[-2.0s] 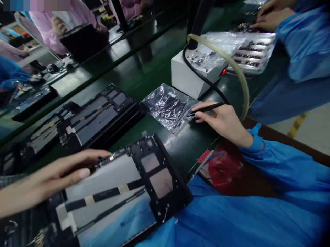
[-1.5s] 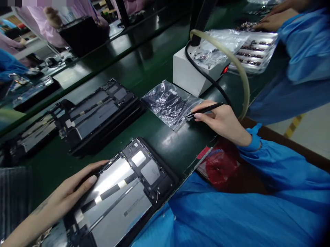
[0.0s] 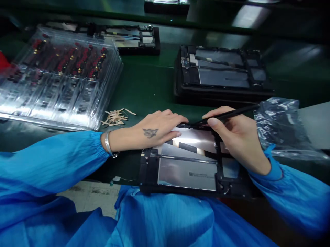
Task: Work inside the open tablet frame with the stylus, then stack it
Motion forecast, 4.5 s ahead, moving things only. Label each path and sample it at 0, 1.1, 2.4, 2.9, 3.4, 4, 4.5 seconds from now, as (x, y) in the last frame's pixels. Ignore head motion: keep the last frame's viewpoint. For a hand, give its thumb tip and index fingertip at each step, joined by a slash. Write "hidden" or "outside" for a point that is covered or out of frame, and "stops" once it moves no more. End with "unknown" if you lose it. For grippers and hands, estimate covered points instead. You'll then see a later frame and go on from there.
black tweezers (stylus): (224, 115) (225, 114) hidden hidden (210, 119) (221, 113) (207, 130)
thin black flex cable: hidden hidden hidden hidden hidden (192, 108) (193, 116)
left hand: (181, 134)/(186, 122) (181, 134)/(186, 122) outside/(5, 22) (41, 53)/(42, 50) (86, 43)/(99, 48) (192, 125)/(186, 116) (190, 125)/(176, 128)

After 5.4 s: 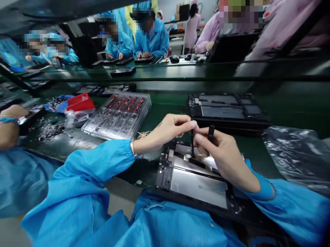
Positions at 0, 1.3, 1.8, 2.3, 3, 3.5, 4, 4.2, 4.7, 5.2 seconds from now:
black tweezers (stylus): (211, 133) (234, 139) (227, 144) (221, 148) (221, 134) (228, 156) (235, 156) (234, 156) (233, 155) (238, 153)
thin black flex cable: (192, 139) (200, 145) (191, 153) (183, 160) (195, 138) (199, 150) (209, 153) stops
left hand: (200, 123)/(196, 134) (193, 129)/(192, 135) (129, 186)/(132, 185) (155, 174)/(155, 167) (192, 132)/(184, 138) (188, 148)/(177, 153) (192, 152)/(192, 151) (191, 154)/(193, 150) (190, 153)/(194, 154) (190, 153)/(196, 152)
right hand: (195, 133)/(191, 133) (202, 140)/(204, 145) unknown

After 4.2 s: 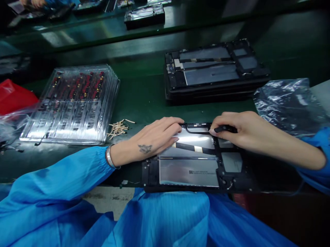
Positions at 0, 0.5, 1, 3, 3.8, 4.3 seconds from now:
open black tablet frame: (195, 158) (195, 158) (195, 158) (190, 155) (205, 147) hidden
black tweezers (stylus): (224, 129) (223, 129) (230, 125) (242, 214) outside hidden
left hand: (177, 140)/(180, 133) (176, 137)/(181, 136) (176, 137)/(183, 134) (186, 120)/(188, 121) (198, 103)/(198, 97) (217, 95)/(185, 112)
right hand: (212, 131)/(210, 134) (212, 131)/(211, 133) (211, 129)/(212, 131) outside/(194, 183) unknown

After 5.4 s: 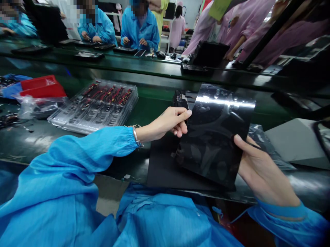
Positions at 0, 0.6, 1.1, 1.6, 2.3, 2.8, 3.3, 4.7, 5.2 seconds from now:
open black tablet frame: (216, 136) (239, 116) (198, 164) (185, 168) (154, 73) (163, 76) (160, 86) stops
black tweezers (stylus): (253, 145) (281, 144) (222, 179) (195, 182) (210, 156) (201, 147) (202, 148) hidden outside
black foam pad: (178, 170) (178, 170) (178, 170) (166, 130) (153, 87) (160, 83) hidden hidden hidden
left hand: (194, 112)/(185, 121) (199, 114)/(188, 117) (172, 126)/(172, 124) (154, 144)/(152, 136) (129, 62)/(127, 54) (158, 65)/(156, 68) (151, 73)/(150, 75) outside/(314, 202) outside
right hand: (233, 136)/(231, 129) (251, 128)/(257, 124) (211, 183)/(199, 172) (186, 194)/(183, 180) (208, 158)/(195, 150) (205, 156)/(190, 143) (201, 155)/(190, 145) unknown

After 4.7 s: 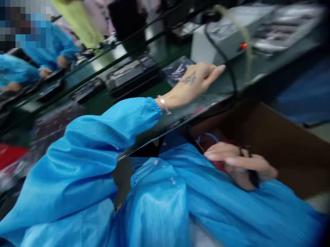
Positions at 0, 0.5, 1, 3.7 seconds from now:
open black tablet frame: (131, 72) (131, 72) (131, 72) (136, 132)
black tweezers (stylus): hidden (241, 159) (218, 142) (216, 69)
left hand: (220, 68)/(204, 90) (295, 103)/(293, 109) (318, 43)/outside (124, 110)/(131, 104)

